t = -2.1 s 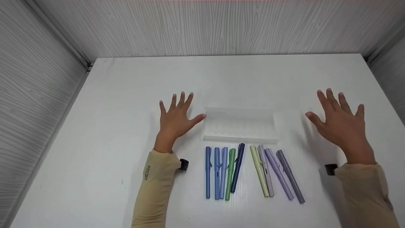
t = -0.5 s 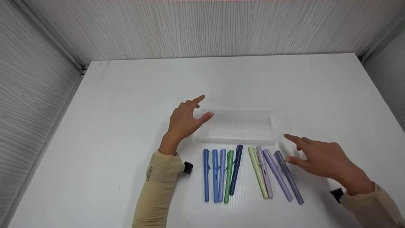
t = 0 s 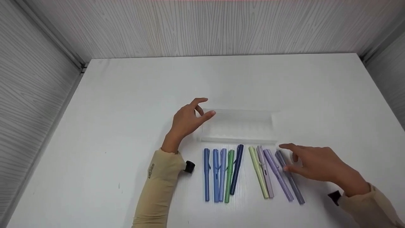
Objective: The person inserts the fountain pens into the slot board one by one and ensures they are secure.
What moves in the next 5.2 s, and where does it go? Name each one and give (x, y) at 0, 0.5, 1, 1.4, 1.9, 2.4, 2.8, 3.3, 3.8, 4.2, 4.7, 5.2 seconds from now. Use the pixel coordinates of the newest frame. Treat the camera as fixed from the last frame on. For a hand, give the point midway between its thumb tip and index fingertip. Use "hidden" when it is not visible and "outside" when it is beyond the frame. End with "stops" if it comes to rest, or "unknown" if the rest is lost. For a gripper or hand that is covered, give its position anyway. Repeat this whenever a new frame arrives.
dark purple fountain pen: (290, 177) (290, 177) (293, 177) (293, 170) (289, 156) (287, 142) (285, 131) (280, 121) (279, 117) (278, 118) stops
right hand: (278, 155) (277, 158) (278, 158) (281, 152) (279, 139) (282, 126) (284, 116) (282, 108) (280, 105) (279, 106) (276, 106) (275, 105)

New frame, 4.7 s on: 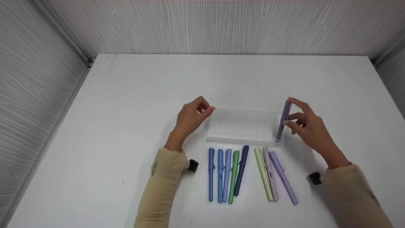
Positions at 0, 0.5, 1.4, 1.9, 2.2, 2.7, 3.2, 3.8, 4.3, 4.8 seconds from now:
right hand: (283, 108) (282, 107) (282, 136) (276, 151) (274, 155) (273, 157) (273, 158) (270, 159) (268, 159) (272, 155)

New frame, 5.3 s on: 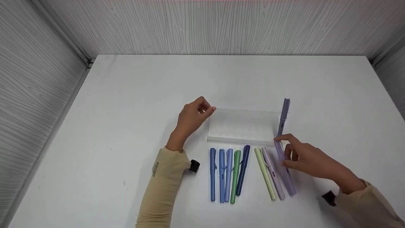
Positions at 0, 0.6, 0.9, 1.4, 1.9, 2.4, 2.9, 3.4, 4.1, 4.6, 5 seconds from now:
lavender fountain pen: (285, 167) (285, 149) (287, 139) (287, 126) (287, 119) (282, 120) (278, 120) (276, 120) stops
right hand: (274, 149) (281, 133) (286, 124) (290, 113) (290, 107) (283, 109) (278, 110) (275, 110) (272, 108) (272, 107) (276, 115)

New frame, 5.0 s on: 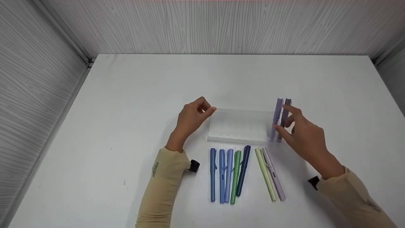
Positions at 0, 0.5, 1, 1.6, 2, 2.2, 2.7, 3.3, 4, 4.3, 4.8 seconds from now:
pale lilac fountain pen: (273, 174) (273, 174) (273, 174) (273, 174) (273, 174) (273, 174) (273, 174) (274, 174) (279, 161) (281, 152) (278, 137)
right hand: (277, 115) (274, 127) (268, 137) (265, 149) (263, 154) (263, 155) (263, 156) (263, 156) (270, 142) (274, 133) (276, 120)

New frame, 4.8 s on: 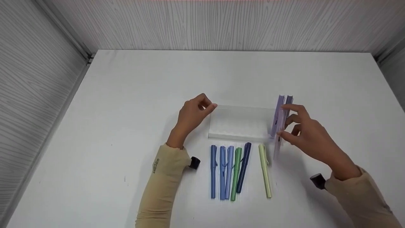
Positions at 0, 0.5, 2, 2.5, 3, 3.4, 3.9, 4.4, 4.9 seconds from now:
pale lilac fountain pen: (278, 134) (282, 123) (274, 117) (272, 117) stops
right hand: (277, 117) (283, 110) (275, 108) (271, 109) (270, 106) (273, 108) (273, 120) (271, 130) (265, 140)

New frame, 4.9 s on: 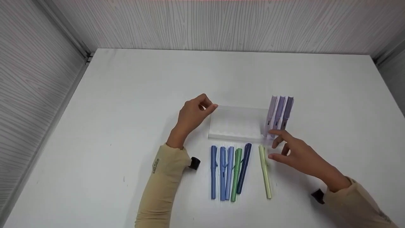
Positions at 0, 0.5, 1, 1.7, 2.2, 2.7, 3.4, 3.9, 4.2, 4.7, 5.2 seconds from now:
pale yellow-green fountain pen: (265, 172) (265, 172) (265, 172) (264, 172) (264, 171) (269, 169) (272, 161) (271, 155) (272, 149) (272, 138) (271, 128)
right hand: (265, 142) (262, 150) (262, 153) (261, 154) (262, 154) (265, 149) (269, 142) (271, 137) (272, 133) (274, 124) (274, 117)

